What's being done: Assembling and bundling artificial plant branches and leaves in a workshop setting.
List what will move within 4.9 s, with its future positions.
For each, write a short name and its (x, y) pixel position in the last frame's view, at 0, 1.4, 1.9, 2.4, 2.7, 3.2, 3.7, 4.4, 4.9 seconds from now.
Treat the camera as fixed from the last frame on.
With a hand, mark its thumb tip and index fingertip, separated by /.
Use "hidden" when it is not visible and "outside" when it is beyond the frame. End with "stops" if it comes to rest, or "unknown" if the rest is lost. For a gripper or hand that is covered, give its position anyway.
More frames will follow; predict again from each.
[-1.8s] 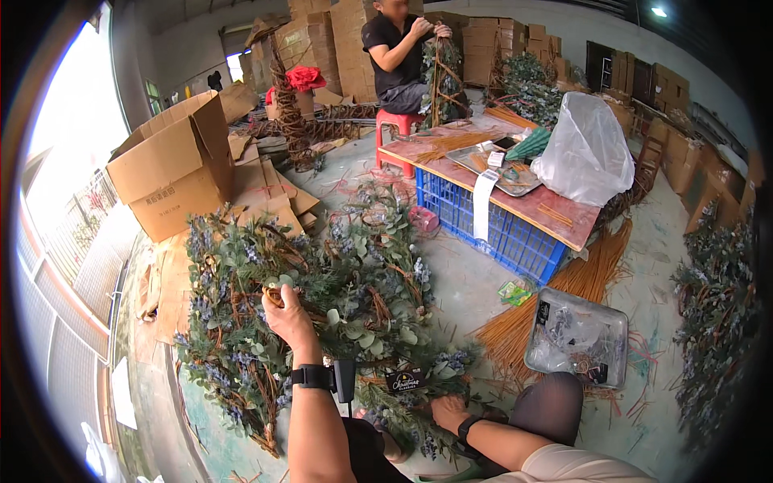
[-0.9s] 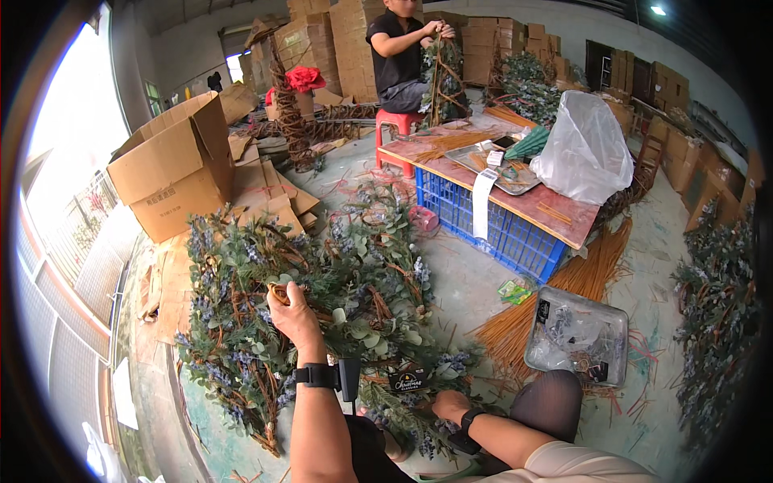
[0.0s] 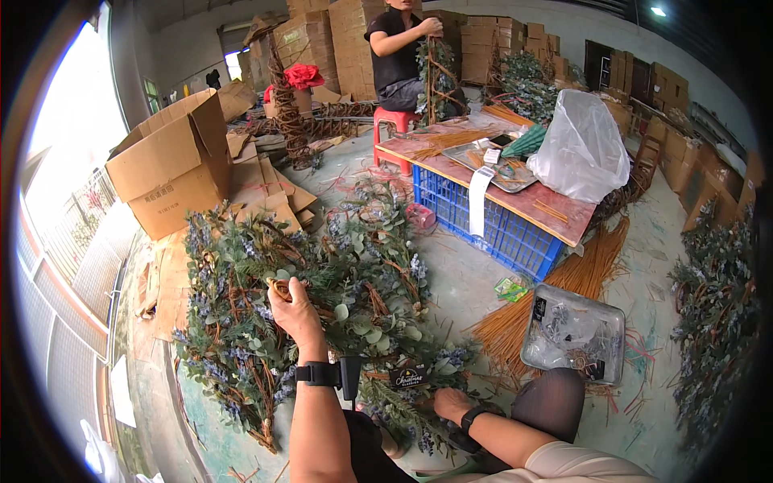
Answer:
twig cone decoration with artificial greenery and blue berries: (379, 369) (363, 365) (356, 365) (362, 362) (371, 355) (364, 363) (401, 360) (416, 367) (408, 390)
right hand: (437, 403)/(439, 402) (472, 378)/(472, 378) (457, 351)/(454, 348) (416, 369)/(415, 361) (441, 357)/(435, 354) (428, 378)/(425, 372) (425, 343)/(422, 325) (409, 359)/(421, 363) (402, 393)/(411, 389)

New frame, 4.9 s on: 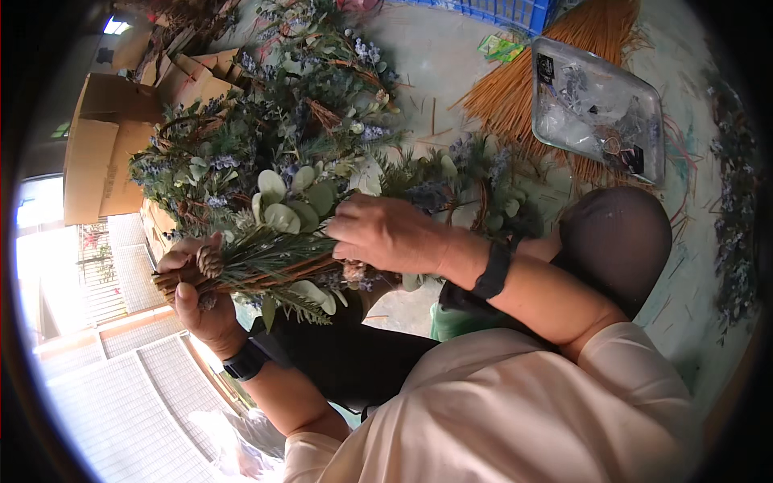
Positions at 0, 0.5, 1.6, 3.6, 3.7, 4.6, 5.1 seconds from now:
twig cone decoration with artificial greenery and blue berries: (344, 242) (331, 255) (353, 240) (348, 248) (349, 248) (360, 245) (362, 239)
left hand: (180, 291)/(178, 258) (179, 311)/(177, 282) (165, 301)/(182, 284) (166, 301)/(182, 291) (166, 300)/(182, 291) (171, 296)/(189, 293) (175, 299)/(192, 295)
right hand: (342, 247)/(356, 234) (391, 215)/(381, 209) (448, 178)/(444, 179) (457, 191)/(438, 177) (457, 192)/(439, 176) (450, 172)/(461, 170) (447, 168)/(455, 162)

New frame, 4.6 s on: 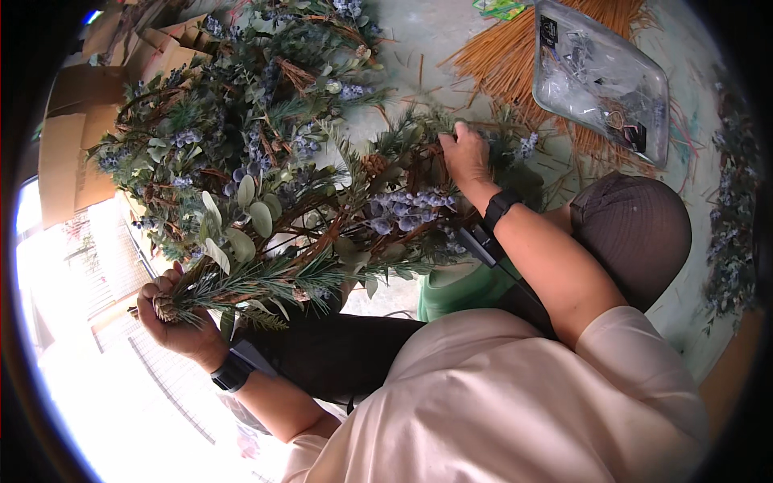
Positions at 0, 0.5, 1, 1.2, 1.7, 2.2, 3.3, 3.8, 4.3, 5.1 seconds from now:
twig cone decoration with artificial greenery and blue berries: (338, 223) (340, 217) (342, 219) (347, 218) (334, 230) (320, 241) (322, 220) (321, 210) (322, 213) (330, 211)
left hand: (139, 302)/(157, 296) (143, 307)/(159, 300) (141, 304)/(156, 295) (143, 304)/(160, 294) (151, 316)/(165, 310) (188, 395)/(193, 374) (122, 303)/(116, 281) (159, 338)/(144, 293) (167, 348)/(154, 302) (194, 377)/(174, 335)
right hand: (440, 136)/(452, 134) (437, 131)/(446, 125) (442, 148)/(443, 135) (459, 140)/(466, 134) (411, 144)/(390, 137) (418, 116)/(388, 109) (445, 103)/(424, 101) (422, 124)/(426, 128) (425, 142)/(418, 125) (462, 100)/(461, 101)

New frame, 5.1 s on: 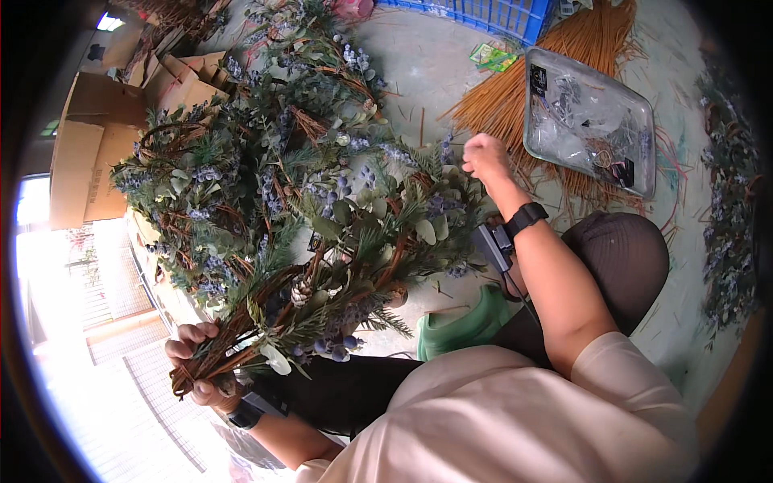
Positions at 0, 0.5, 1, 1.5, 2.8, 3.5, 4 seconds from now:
twig cone decoration with artificial greenery and blue berries: (338, 254) (345, 297) (367, 320) (368, 327) (381, 308) (381, 299) (379, 299)
left hand: (204, 391)/(186, 352) (238, 416)/(226, 387) (272, 444)/(263, 410) (278, 453)/(258, 416) (283, 426)/(276, 391) (279, 418)/(269, 382) (278, 418)/(268, 381)
right hand: (457, 153)/(457, 154) (419, 204)/(414, 204) (429, 193)/(437, 185) (442, 184)/(449, 180) (433, 204)/(435, 200) (437, 195)/(431, 180) (428, 201)/(420, 192)

